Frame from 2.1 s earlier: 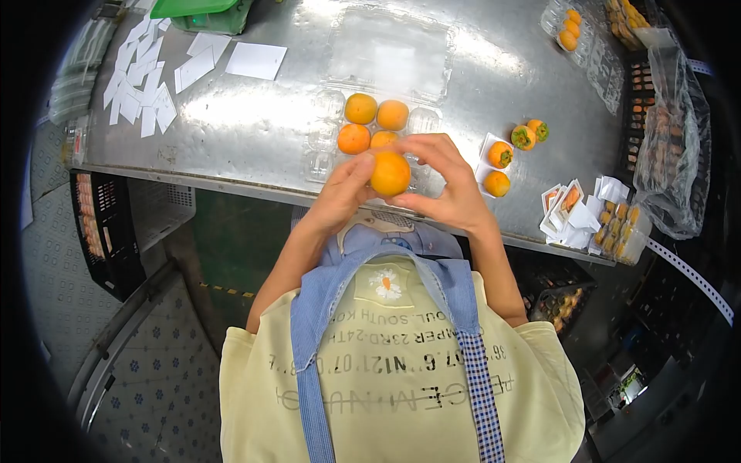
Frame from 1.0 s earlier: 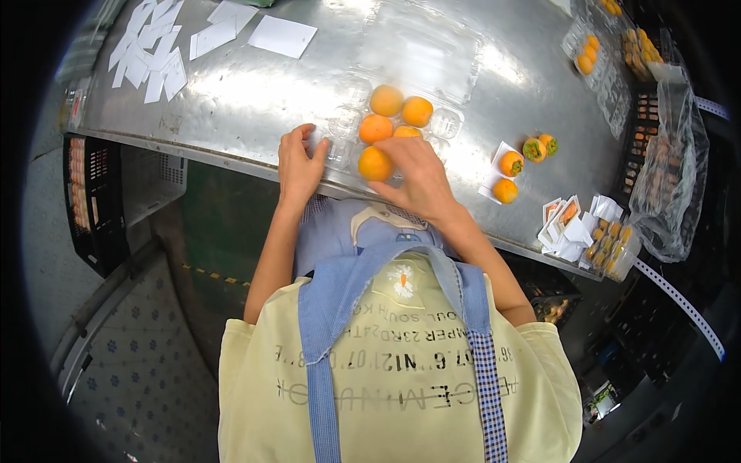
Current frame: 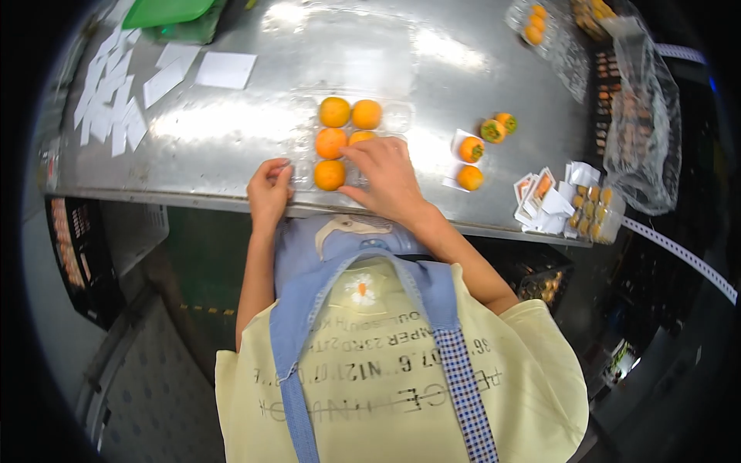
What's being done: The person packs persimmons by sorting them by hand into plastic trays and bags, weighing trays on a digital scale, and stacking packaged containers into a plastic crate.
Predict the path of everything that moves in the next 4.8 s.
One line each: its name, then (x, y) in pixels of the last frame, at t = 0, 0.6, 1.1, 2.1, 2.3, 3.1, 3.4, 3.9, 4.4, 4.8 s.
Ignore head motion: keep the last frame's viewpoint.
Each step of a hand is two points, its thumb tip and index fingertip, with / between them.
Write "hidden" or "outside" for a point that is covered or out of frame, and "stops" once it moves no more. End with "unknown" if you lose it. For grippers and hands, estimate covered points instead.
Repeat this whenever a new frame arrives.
orange persimmon: (471, 148) (474, 150) (472, 159) (441, 160) (395, 168) (365, 166) stops
orange persimmon: (492, 131) (492, 131) (492, 131) (492, 131) (492, 131) (492, 131) (492, 131) (494, 134) (495, 138) (476, 145)
left hand: (289, 169)/(287, 162) (292, 155)/(290, 150) stops
right hand: (350, 183)/(349, 150) (471, 166)/(494, 147) (461, 175)/(489, 144) (435, 181)/(452, 142) (402, 187)/(404, 151) (376, 181)/(373, 155) (370, 181)/(371, 160) (477, 131)/(489, 113) (488, 147)/(514, 128) (470, 163)/(493, 130)

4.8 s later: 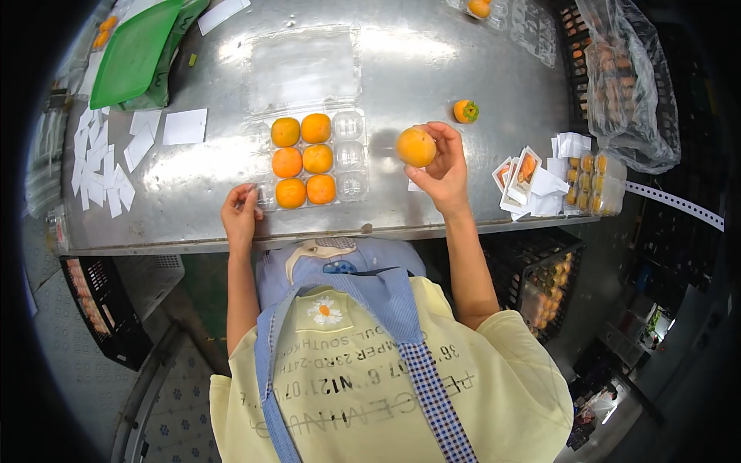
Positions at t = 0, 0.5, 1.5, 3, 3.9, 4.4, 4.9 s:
orange persimmon: (416, 147) (385, 151) (347, 125) stops
orange persimmon: (465, 111) (465, 111) (465, 111) (392, 139) hidden hidden hidden
orange persimmon: (433, 179) (433, 179) (433, 179) (433, 179) (433, 179) (432, 174) (417, 173)
right hand: (408, 169)/(428, 127) (381, 170)/(391, 135) (373, 126)/(374, 92) (386, 159)/(401, 121) (454, 172)/(453, 144) (431, 193)/(431, 160) (409, 193)/(426, 154)

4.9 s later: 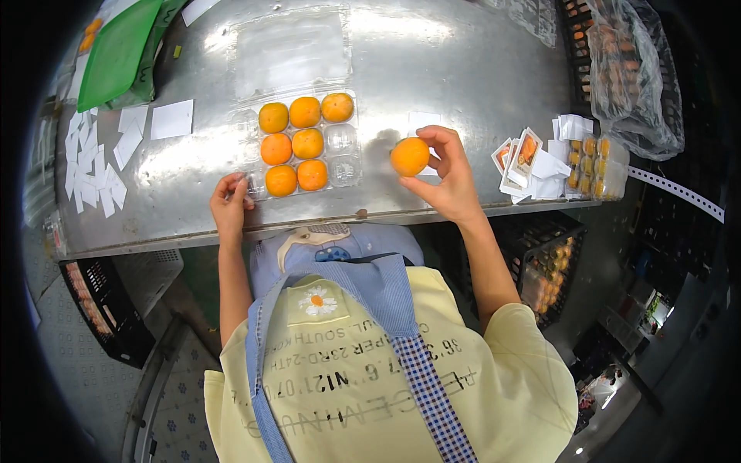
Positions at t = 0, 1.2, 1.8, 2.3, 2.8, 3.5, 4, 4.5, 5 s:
orange persimmon: (410, 156) (395, 152) (344, 170) (396, 164) stops
clear plastic clamshell tray: (298, 111) (298, 111) (298, 111) (325, 102) (359, 106) (360, 99) stops
clear clamshell box full of persimmons: hidden hidden hidden hidden hidden hidden hidden (513, 315) (532, 337)
left hand: (244, 181)/(242, 175) (245, 181)/(243, 174) (245, 180)/(243, 172) (268, 174)/(265, 161) (299, 174)/(294, 161) (282, 174)/(280, 163) (293, 203)/(302, 196) (301, 193)/(300, 191) (294, 202)/(285, 195)
right hand: (403, 177)/(420, 135) (393, 172)/(409, 135) (352, 188)/(349, 159) (379, 182)/(379, 151) (400, 184)/(417, 159) (408, 182)/(414, 172) (537, 310)/(540, 309) (514, 309)/(530, 315) (535, 344)/(543, 349)

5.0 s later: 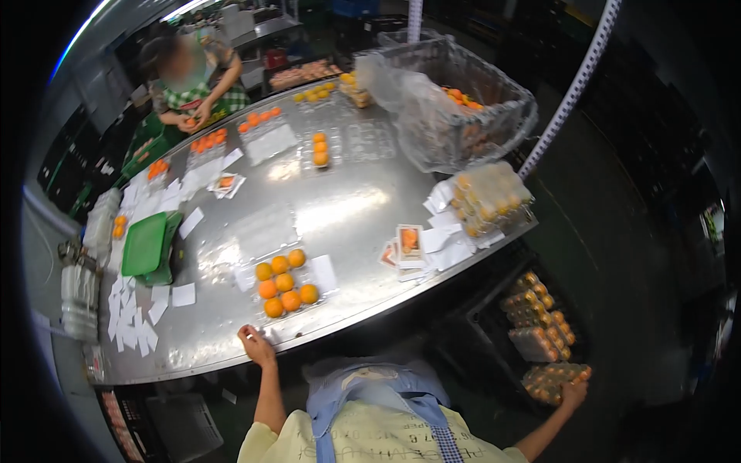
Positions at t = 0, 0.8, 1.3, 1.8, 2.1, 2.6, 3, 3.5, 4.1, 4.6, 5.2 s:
clear clamshell box full of persimmons: (555, 382) (203, 343) (198, 327) (212, 325) (209, 321) (201, 314) (202, 317) (202, 321) (210, 328) (215, 326) (210, 316)
left hand: (249, 327)/(247, 327) (178, 327)/(204, 322) (185, 343)/(190, 337) (206, 343)/(205, 341) (202, 342)/(202, 342) (188, 319)/(186, 317) (192, 306)/(193, 291) (180, 307)/(184, 303) (183, 319)/(188, 314) (193, 340)/(200, 341) (194, 298)/(196, 294)
right hand: (561, 385)/(579, 383) (219, 352)/(201, 342) (220, 309)/(205, 299) (208, 300)/(210, 286) (205, 300)/(210, 288) (207, 309)/(228, 311) (203, 353)/(220, 352) (180, 313)/(179, 302) (185, 323)/(187, 313) (192, 308)/(209, 302) (217, 317)/(222, 320)

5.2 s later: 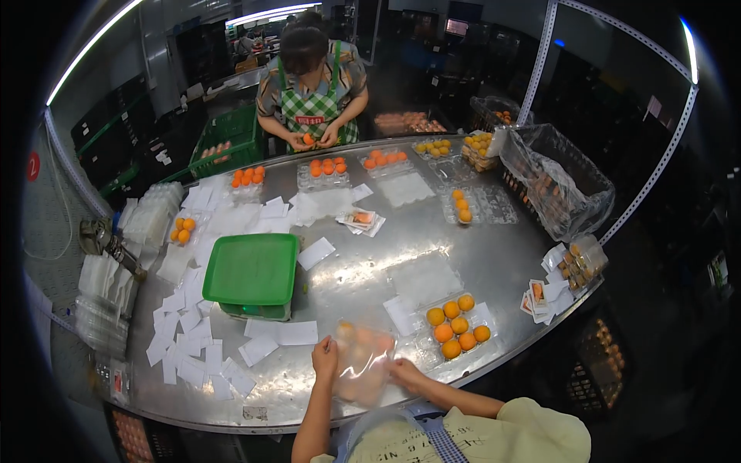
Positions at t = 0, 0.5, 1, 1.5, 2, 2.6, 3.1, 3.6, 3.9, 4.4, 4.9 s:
clear clamshell box full of persimmons: (361, 363) (361, 375) (356, 375) (359, 373) (367, 371) (371, 371) (372, 370) (368, 371) (365, 370) (351, 377) (349, 377)
left hand: (334, 343)/(329, 337) (347, 343)/(347, 338) (310, 367)/(316, 368) (307, 369)/(314, 369) (318, 366)/(324, 367) (324, 364)/(328, 365) (323, 364)/(328, 363) (326, 367)/(329, 363) (325, 367)/(329, 362) (311, 377)/(314, 372) (309, 379)/(312, 374)
right hand: (383, 364)/(383, 367) (360, 359)/(359, 353) (330, 364)/(330, 357) (319, 376)/(321, 365) (326, 373)/(331, 363) (329, 373)/(335, 361) (323, 375)/(331, 361) (324, 377)/(334, 364) (343, 401)/(346, 383) (353, 419)/(354, 402) (370, 422)/(374, 409)

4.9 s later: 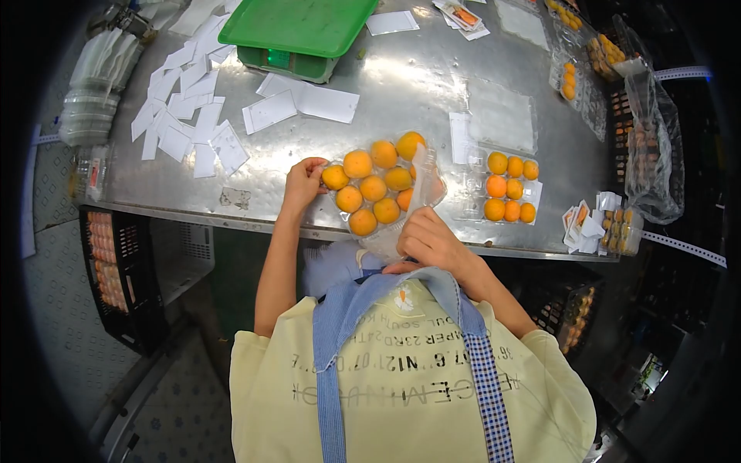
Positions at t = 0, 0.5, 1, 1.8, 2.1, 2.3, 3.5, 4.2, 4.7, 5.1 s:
clear clamshell box full of persimmons: (381, 185) (387, 180) (394, 170) (390, 165) (378, 164) (371, 163) (375, 181) (378, 185) (385, 185) (385, 185)
orange persimmon: (362, 222) (362, 222) (362, 222) (362, 222) (362, 222) (362, 222) (362, 222) (426, 144) (426, 165) (423, 195)
left hand: (321, 168)/(326, 162) (404, 130)/(406, 119) (410, 129)/(412, 128) (392, 117)/(390, 118) (364, 107)/(363, 109) (347, 107)/(345, 109) (329, 217)/(329, 220) (323, 198)/(322, 199) (395, 206)/(385, 161) (410, 220)/(404, 175)
right hand: (393, 268)/(409, 251) (361, 241)/(367, 212) (414, 139)/(414, 132) (428, 152)/(432, 131) (393, 202)/(404, 183) (439, 194)/(455, 169) (410, 73)/(392, 53) (423, 172)/(425, 151) (430, 171)/(421, 165) (423, 192)/(413, 185)

